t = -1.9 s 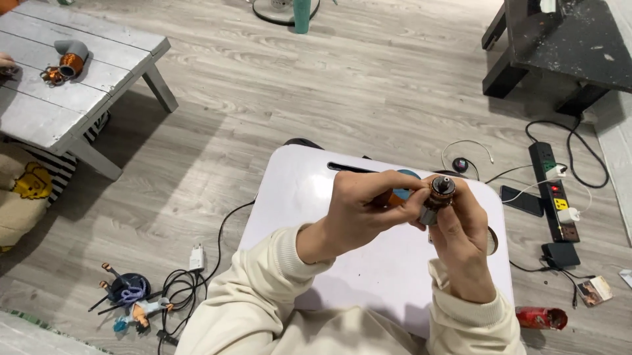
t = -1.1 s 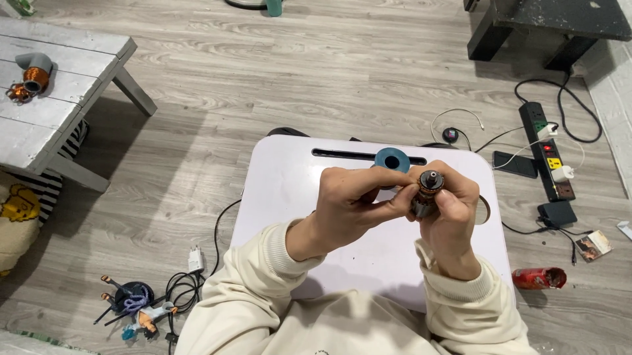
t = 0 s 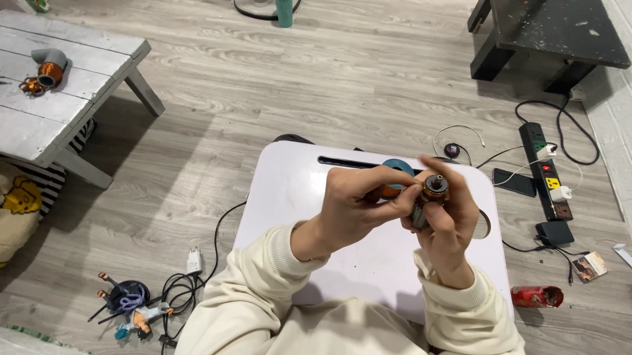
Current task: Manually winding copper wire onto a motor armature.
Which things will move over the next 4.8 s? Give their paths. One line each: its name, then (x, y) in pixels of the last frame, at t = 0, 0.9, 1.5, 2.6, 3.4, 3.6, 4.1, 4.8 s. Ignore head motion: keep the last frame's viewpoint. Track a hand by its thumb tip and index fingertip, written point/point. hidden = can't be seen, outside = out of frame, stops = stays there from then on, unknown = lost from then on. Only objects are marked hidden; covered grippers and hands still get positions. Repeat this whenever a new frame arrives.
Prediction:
left hand: (416, 186)/(418, 186) (412, 186)/(415, 185) (412, 190)/(415, 185) (423, 197)/(427, 191) (420, 193)/(423, 188) (422, 190)/(426, 184) (417, 187)/(422, 183) (423, 188)/(427, 183)
right hand: (432, 202)/(428, 160) (413, 210)/(416, 173) (424, 213)/(437, 181) (442, 208)/(419, 198) (427, 204)/(436, 181) (429, 196)/(423, 171) (423, 209)/(419, 167) (434, 203)/(438, 174)

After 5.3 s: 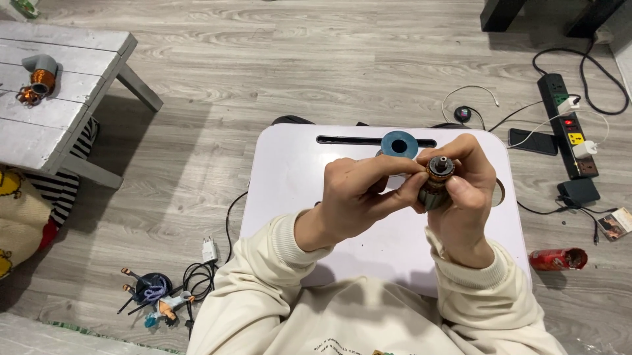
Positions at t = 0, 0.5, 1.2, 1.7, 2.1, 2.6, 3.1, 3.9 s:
right hand: (452, 176)/(436, 159) (449, 185)/(431, 161) (439, 190)/(427, 168) (425, 198)/(436, 161) (428, 172)/(430, 144) (449, 178)/(426, 162) (438, 180)/(426, 167) (419, 183)/(438, 153)

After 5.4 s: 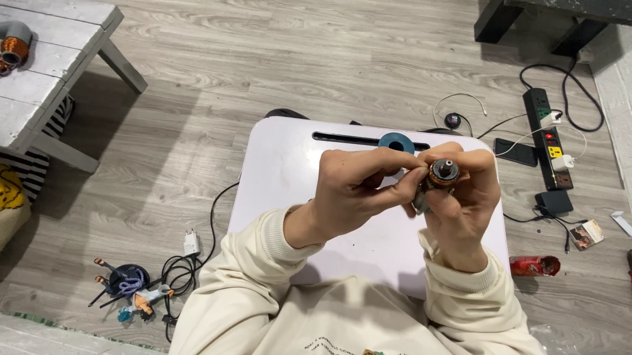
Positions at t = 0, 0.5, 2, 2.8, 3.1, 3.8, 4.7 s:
copper-wound motor armature: (439, 178) (441, 177) (433, 173) (444, 191) (435, 177) (441, 184) (437, 171)
left hand: (422, 170)/(424, 168) (423, 169)/(429, 164) (417, 177)/(415, 164) (423, 175)/(430, 170) (425, 173)/(431, 167) (423, 176)/(432, 166) (419, 164)/(426, 155)
right hand: (434, 187)/(440, 157) (453, 183)/(423, 162) (452, 178)/(438, 156) (466, 195)/(434, 168) (451, 180)/(429, 161) (449, 194)/(414, 187) (453, 173)/(440, 157)

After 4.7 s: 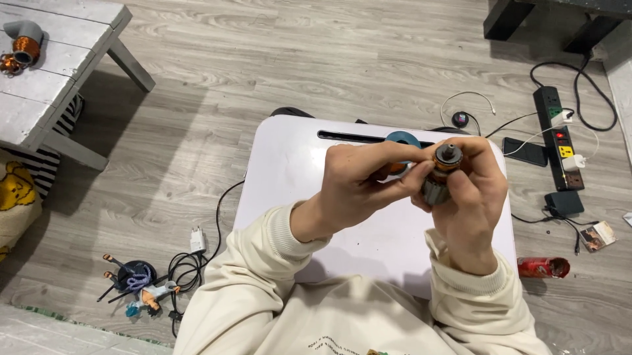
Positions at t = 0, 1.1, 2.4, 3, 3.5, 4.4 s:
copper-wound motor armature: (443, 169) (452, 182) (443, 177) (442, 176) (445, 181) (448, 171)
left hand: (426, 162)/(433, 152) (436, 176)/(441, 169) (435, 171)/(441, 162) (426, 170)/(433, 167) (432, 175)/(434, 173) (426, 186)/(427, 167)
right hand: (460, 171)/(447, 155) (461, 192)/(445, 178) (451, 183)/(422, 174) (440, 182)/(442, 162) (452, 183)/(446, 163) (432, 188)/(450, 149)

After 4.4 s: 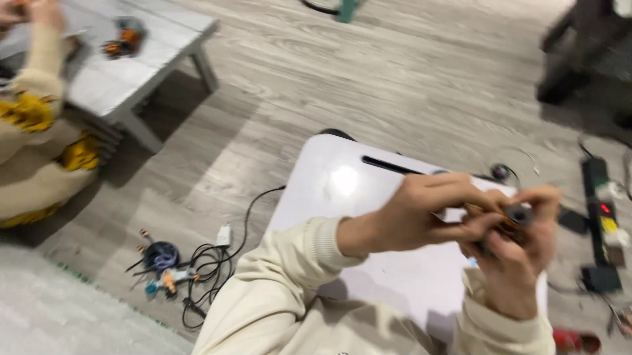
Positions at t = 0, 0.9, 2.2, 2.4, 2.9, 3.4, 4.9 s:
copper-wound motor armature: (512, 221) (498, 224) (498, 219) (501, 222) (505, 222) (501, 226) (506, 239)
left hand: (489, 230)/(495, 212) (496, 220)/(496, 211) (490, 206)/(491, 204) (494, 210)/(494, 206) (488, 222)/(484, 209) (496, 214)/(499, 213) (490, 220)/(494, 221)
right hand: (494, 233)/(517, 200) (501, 228)/(512, 214) (485, 236)/(488, 189) (482, 231)/(488, 190) (499, 246)/(523, 209) (512, 237)/(483, 217) (487, 254)/(521, 221)

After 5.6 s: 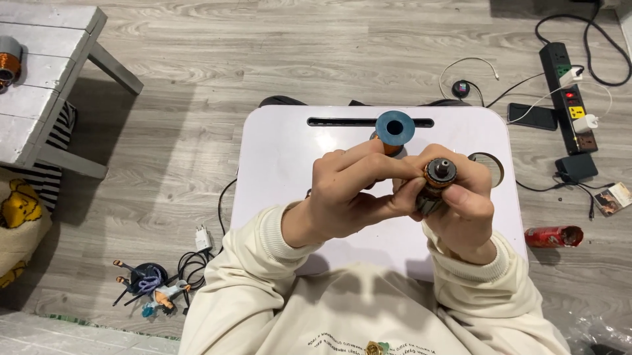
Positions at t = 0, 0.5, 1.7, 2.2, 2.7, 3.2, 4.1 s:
left hand: (423, 174)/(428, 171) (419, 173)/(422, 171) (416, 179)/(419, 176) (418, 181)/(408, 173) (415, 178)/(408, 168) (418, 181)/(411, 171) (412, 172)/(423, 149)
right hand: (444, 190)/(413, 188) (440, 194)/(412, 193) (433, 203)/(405, 198) (439, 191)/(407, 176) (444, 185)/(413, 180) (449, 187)/(429, 160) (439, 188)/(448, 156)

